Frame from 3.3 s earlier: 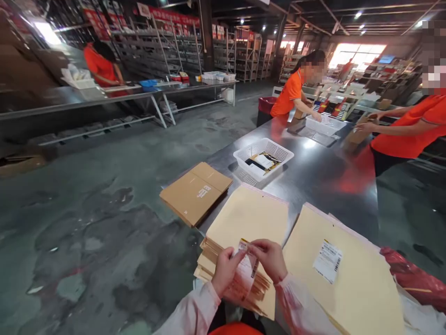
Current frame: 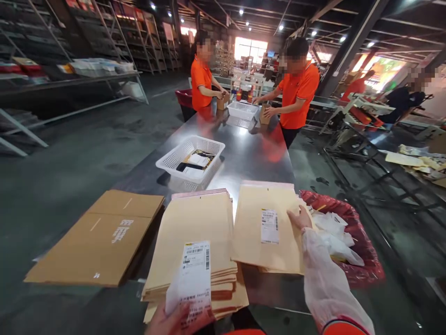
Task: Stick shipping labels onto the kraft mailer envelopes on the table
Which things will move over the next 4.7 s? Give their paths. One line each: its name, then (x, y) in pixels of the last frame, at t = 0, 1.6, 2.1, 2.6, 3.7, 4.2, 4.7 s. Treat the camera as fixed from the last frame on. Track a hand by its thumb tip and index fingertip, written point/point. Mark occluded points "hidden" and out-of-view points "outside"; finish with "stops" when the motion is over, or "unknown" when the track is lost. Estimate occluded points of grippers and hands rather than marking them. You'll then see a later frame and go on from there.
strip of white shipping labels: (194, 284) (185, 305) (181, 286) (211, 278) (177, 303) (186, 290) (196, 276)
kraft mailer envelope: (195, 233) (193, 232) (221, 208) (272, 227) (272, 227) (272, 227) hidden
kraft mailer envelope: hidden hidden (164, 237) (164, 237) (191, 230) (209, 214) (274, 228)
left hand: (194, 296)/(198, 290) (185, 322)/(195, 309) (183, 302)/(190, 289) (202, 274)/(207, 269) outside/(190, 320) unknown
right hand: (282, 207)/(287, 203) (204, 211)/(213, 197) (246, 196)/(251, 194) unknown

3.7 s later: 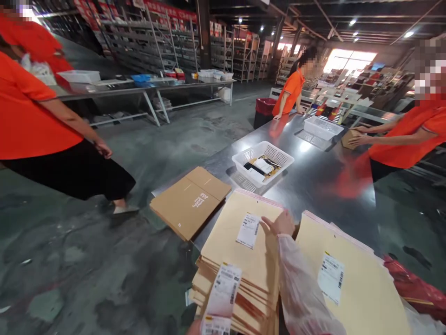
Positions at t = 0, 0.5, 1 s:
strip of white shipping labels: (222, 300) (235, 295) (250, 290)
kraft mailer envelope: (245, 234) (273, 232) (355, 299)
right hand: (262, 218)/(273, 214) (312, 226)/(314, 227) (283, 304)/(285, 283)

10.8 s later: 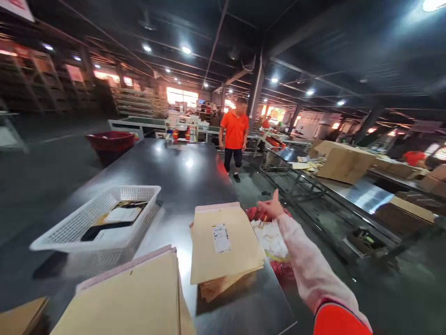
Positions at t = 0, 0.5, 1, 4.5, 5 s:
stack of labelled kraft mailers: (223, 247) (223, 247) (223, 247) (222, 234) (204, 215)
right hand: (258, 205)/(274, 194) (296, 178)/(295, 181) outside (239, 242)/(234, 249) unknown

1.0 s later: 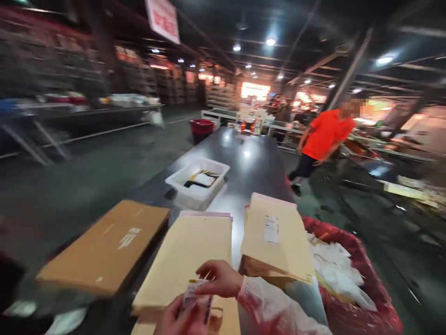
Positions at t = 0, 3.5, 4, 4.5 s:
strip of white shipping labels: (197, 302) hidden hidden (195, 270)
stack of labelled kraft mailers: (275, 238) (274, 229) (261, 205) (250, 185)
right hand: (197, 293)/(196, 275) (289, 246)/(281, 250) unknown

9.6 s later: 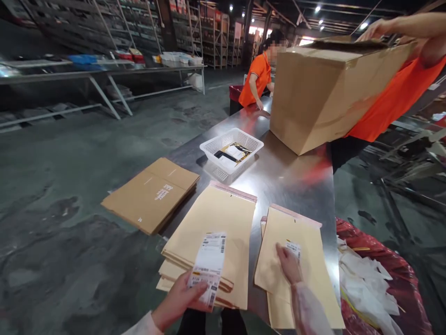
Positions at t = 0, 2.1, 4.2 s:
strip of white shipping labels: (208, 270) (192, 273) (191, 270)
kraft mailer envelope: (213, 228) (286, 257) (275, 248)
left hand: (209, 282)/(212, 276) (187, 289)/(190, 294) (183, 285)/(194, 278)
right hand: (277, 245)/(274, 254) (310, 243)/(322, 240) (219, 211)/(222, 211)

